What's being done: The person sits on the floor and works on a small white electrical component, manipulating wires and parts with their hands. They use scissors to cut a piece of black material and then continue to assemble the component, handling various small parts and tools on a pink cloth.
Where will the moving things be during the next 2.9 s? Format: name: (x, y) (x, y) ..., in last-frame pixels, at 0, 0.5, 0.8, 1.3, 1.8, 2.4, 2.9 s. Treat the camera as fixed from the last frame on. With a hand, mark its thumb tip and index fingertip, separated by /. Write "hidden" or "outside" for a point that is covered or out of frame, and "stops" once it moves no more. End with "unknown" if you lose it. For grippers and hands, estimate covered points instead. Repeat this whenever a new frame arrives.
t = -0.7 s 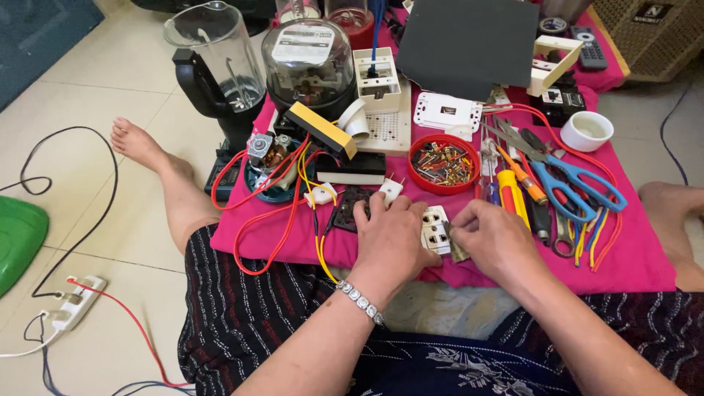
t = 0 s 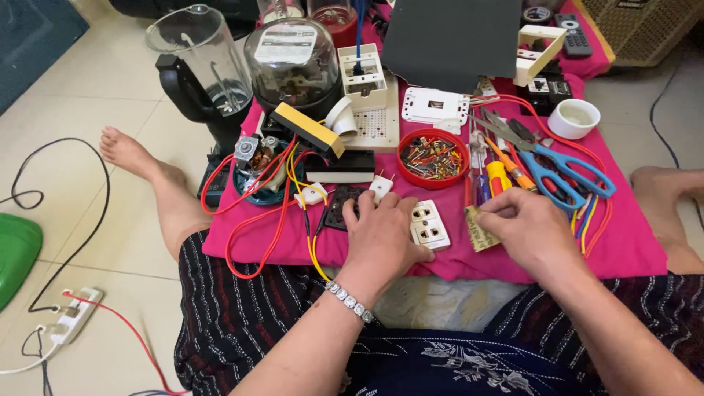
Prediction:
small white electrical socket: (429, 225) (426, 224) (426, 224) (425, 223) (426, 223) (426, 201) (422, 217)
small piece of sandpaper: (480, 230) (449, 243) (448, 245) (448, 248) (444, 231) (482, 228) (475, 226)
left hand: (429, 256)/(412, 203) (426, 254)/(410, 203) (426, 253)/(410, 203) (426, 252)/(410, 202) (426, 251)/(411, 202) (437, 233)/(409, 181) (414, 250)/(417, 187)
right hand: (481, 225)/(483, 216) (444, 237)/(446, 229) (443, 236)/(447, 229) (447, 241)/(448, 234) (441, 226)/(443, 218) (481, 218)/(486, 220) (475, 216)/(478, 216)

